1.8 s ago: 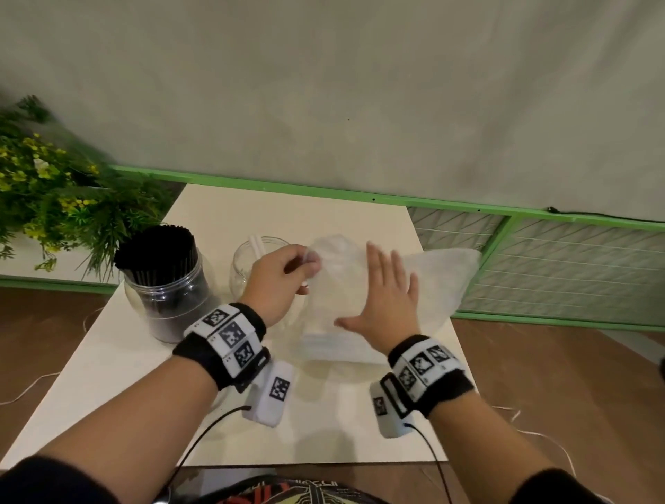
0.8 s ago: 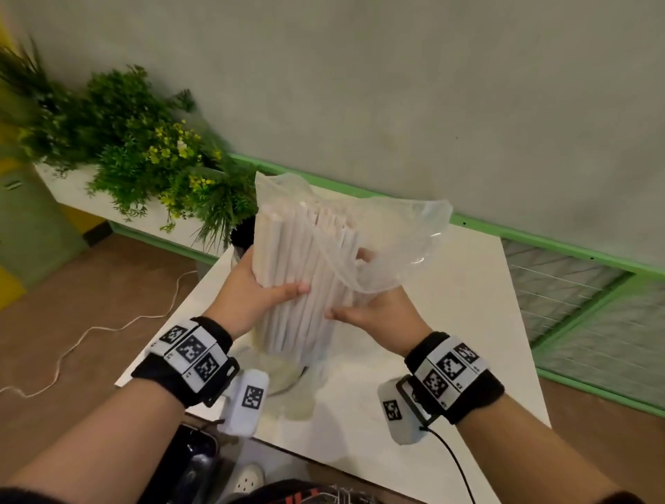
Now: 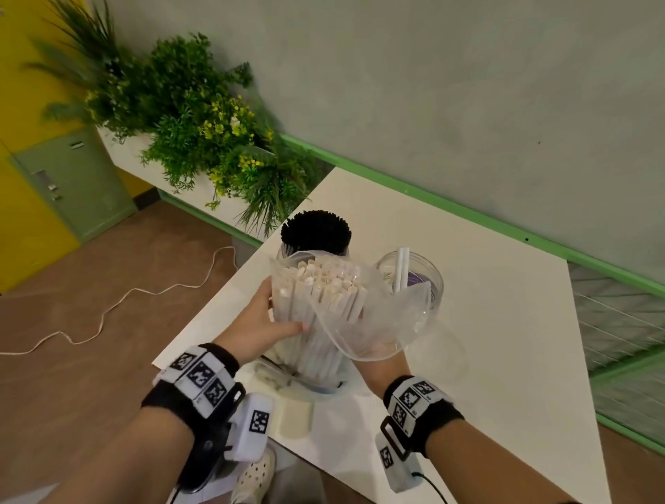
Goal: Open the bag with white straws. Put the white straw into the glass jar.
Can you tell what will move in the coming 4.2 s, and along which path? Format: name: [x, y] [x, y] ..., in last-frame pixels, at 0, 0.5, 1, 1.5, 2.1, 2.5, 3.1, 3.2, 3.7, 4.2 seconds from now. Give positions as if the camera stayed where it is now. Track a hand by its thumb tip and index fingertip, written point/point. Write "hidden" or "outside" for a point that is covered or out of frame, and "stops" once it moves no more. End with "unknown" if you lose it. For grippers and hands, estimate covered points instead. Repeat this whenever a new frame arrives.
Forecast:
clear plastic bag: [343, 317] [334, 322] [344, 328] [331, 347] [330, 350] [319, 340] [290, 357] [285, 359] [287, 361] [288, 354]
large bundle of white straws: [317, 317] [316, 315] [327, 325] [331, 329] [330, 327] [325, 315] [299, 318] [299, 319] [305, 318] [309, 313]
left hand: [308, 321]/[294, 276] [282, 292]/[280, 246] [336, 310]/[334, 256] [333, 310]/[332, 262] [333, 328]/[330, 272] [331, 282]/[323, 261] [321, 283]/[317, 279] [322, 282]/[313, 287] [314, 271]/[316, 288] [267, 280]/[269, 273]
right hand: [352, 340]/[353, 347] [345, 342]/[343, 345] [341, 354]/[346, 315] [355, 314]/[348, 311] [337, 334]/[376, 271] [301, 347]/[346, 288] [279, 345]/[339, 277] [279, 344]/[337, 282] [286, 348]/[340, 282] [297, 343]/[346, 294]

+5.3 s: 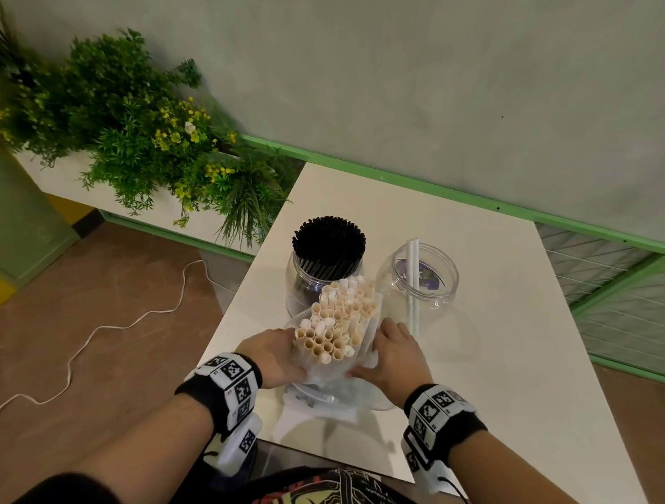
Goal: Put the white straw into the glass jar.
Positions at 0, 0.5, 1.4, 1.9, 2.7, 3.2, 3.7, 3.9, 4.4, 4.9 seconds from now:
clear plastic bag: [338, 382] [338, 383] [343, 387] [345, 386] [356, 398] [372, 395] [373, 395] [373, 392] [386, 385] [382, 404]
large bundle of white straws: [338, 327] [343, 319] [353, 344] [354, 345] [356, 360] [358, 359] [360, 357] [360, 354] stops
left hand: [310, 375]/[300, 358] [341, 352]/[313, 346] [383, 324]/[377, 314] [382, 319]/[375, 313] [384, 326]/[379, 319] [382, 324]/[377, 318] [383, 325]/[380, 317] stops
right hand: [345, 373]/[366, 347] [352, 372]/[371, 360] [361, 382]/[377, 370] [386, 387]/[384, 374] [371, 412]/[372, 342] [394, 422]/[402, 356] [391, 373]/[412, 361] [391, 372]/[405, 379] [418, 370]/[414, 372] [426, 377]/[411, 341]

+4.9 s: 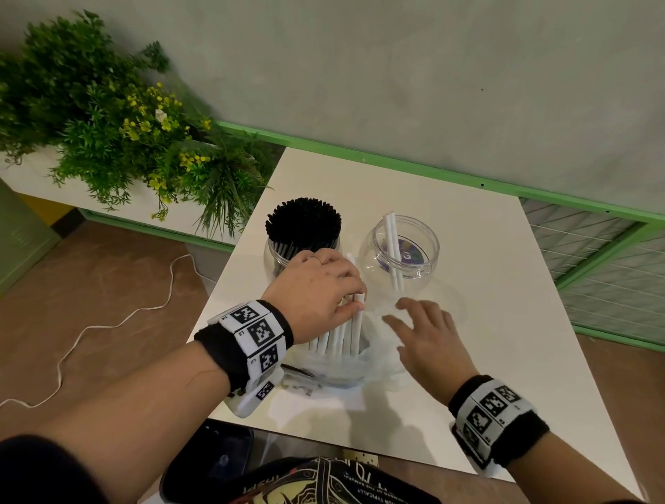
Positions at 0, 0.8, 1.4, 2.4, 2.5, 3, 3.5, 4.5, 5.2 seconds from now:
large bundle of white straws: [341, 333] [340, 332] [334, 318] [324, 327] [324, 328] [327, 327] [327, 324] stops
handful of white straws: hidden hidden hidden [370, 315] [375, 312] [431, 225] [439, 193] [400, 242] [403, 242]
left hand: [363, 304]/[358, 298] [364, 317]/[363, 270] [338, 316]/[328, 254] [346, 290]/[343, 284] [343, 288]/[341, 284] [345, 279]/[342, 281] [345, 278]/[341, 276] stops
right hand: [408, 354]/[392, 320] [383, 348]/[374, 322] [339, 323]/[337, 291] [357, 294]/[370, 278] [366, 284]/[382, 260] [445, 170]/[476, 140] [454, 140]/[475, 112] [401, 208]/[417, 178] [400, 209]/[406, 208]

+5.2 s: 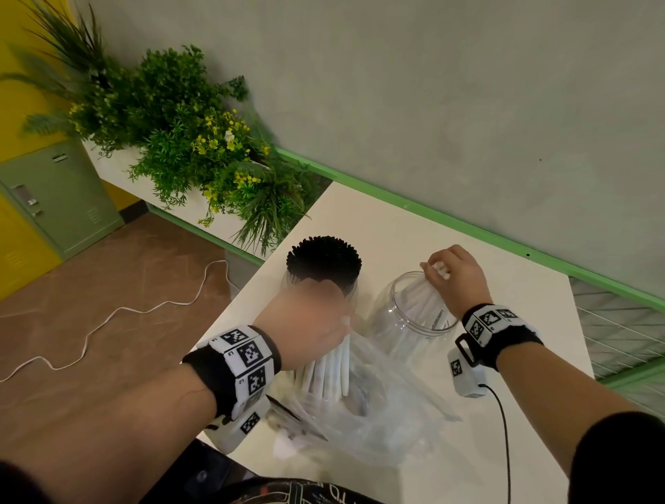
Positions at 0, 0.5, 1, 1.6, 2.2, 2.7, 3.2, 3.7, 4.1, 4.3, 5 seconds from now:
large bundle of white straws: [325, 368] [325, 369] [326, 369] [322, 369] [313, 367] [310, 372] [315, 372] [317, 372] stops
handful of white straws: hidden hidden hidden hidden [352, 367] [367, 363] [425, 306] [485, 261] [431, 291] [424, 304] hidden
left hand: [347, 325]/[348, 322] [347, 327]/[346, 323] [349, 329]/[348, 326] [342, 366]/[355, 314] [334, 341]/[341, 325] [343, 338]/[346, 329] [346, 336]/[351, 329] [348, 335]/[353, 329] stops
right hand: [426, 266]/[433, 267] [439, 265]/[439, 269] [431, 272]/[437, 257] [334, 391]/[351, 335] [333, 350]/[343, 335] [365, 336]/[384, 304] [466, 262]/[503, 220] [538, 223]/[579, 189] [455, 258]/[466, 240] [428, 277]/[433, 267] [428, 293]/[438, 263]

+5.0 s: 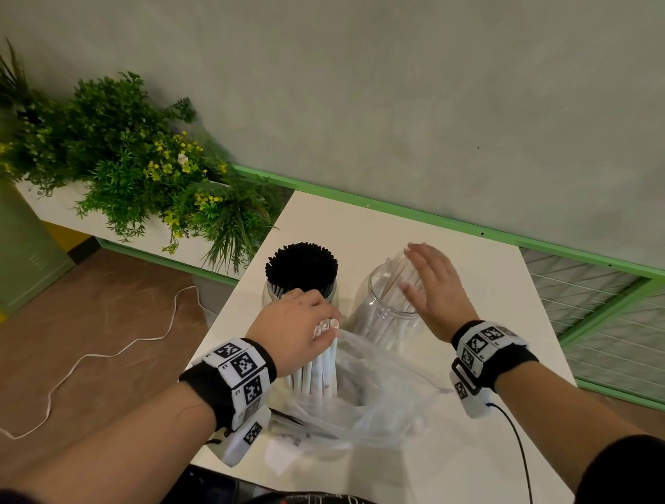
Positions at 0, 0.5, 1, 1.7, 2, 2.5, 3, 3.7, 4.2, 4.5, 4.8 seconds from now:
left hand: [339, 328]/[340, 322] [338, 328]/[340, 322] [338, 328]/[338, 325] [335, 326]/[338, 322] [335, 326]/[337, 322] [334, 325]/[336, 322] [334, 325]/[336, 320] [335, 326]/[338, 317] [317, 350]/[320, 308] [310, 350]/[315, 316] [317, 346]/[319, 323]
right hand: [402, 280]/[406, 251] [383, 286]/[381, 265] [389, 283]/[392, 274] [390, 255]/[395, 248] [402, 259]/[395, 248] [390, 273]/[401, 241] [386, 252]/[394, 248] [389, 258]/[394, 245] [317, 359]/[327, 294] [309, 362]/[313, 330] [315, 355]/[319, 337]

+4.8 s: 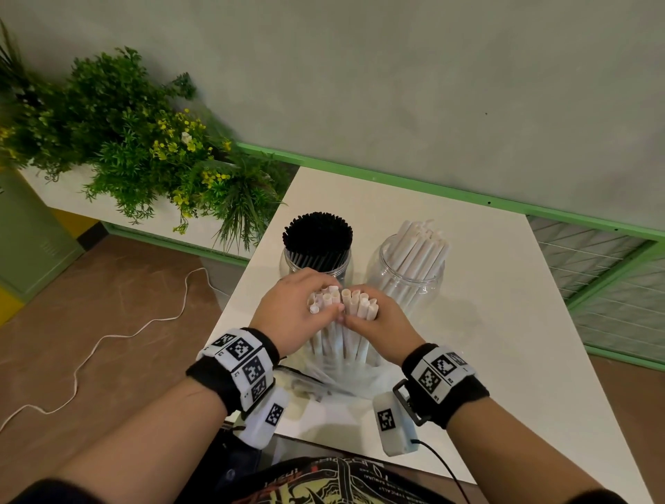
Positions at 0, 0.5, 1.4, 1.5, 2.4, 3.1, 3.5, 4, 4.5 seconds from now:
handful of white straws: [359, 324] [360, 321] [434, 242] [448, 218] [428, 234] [400, 256] [410, 258] hidden hidden
left hand: [340, 305]/[339, 285] [344, 302]/[349, 287] [346, 295]/[349, 285] stops
right hand: [336, 315]/[339, 299] [344, 310]/[349, 270] [471, 183]/[477, 160] [492, 163]/[502, 138] [453, 188]/[457, 170] [401, 236]/[400, 215] [423, 238]/[425, 218] [425, 252]/[425, 224] [392, 240]/[405, 223]

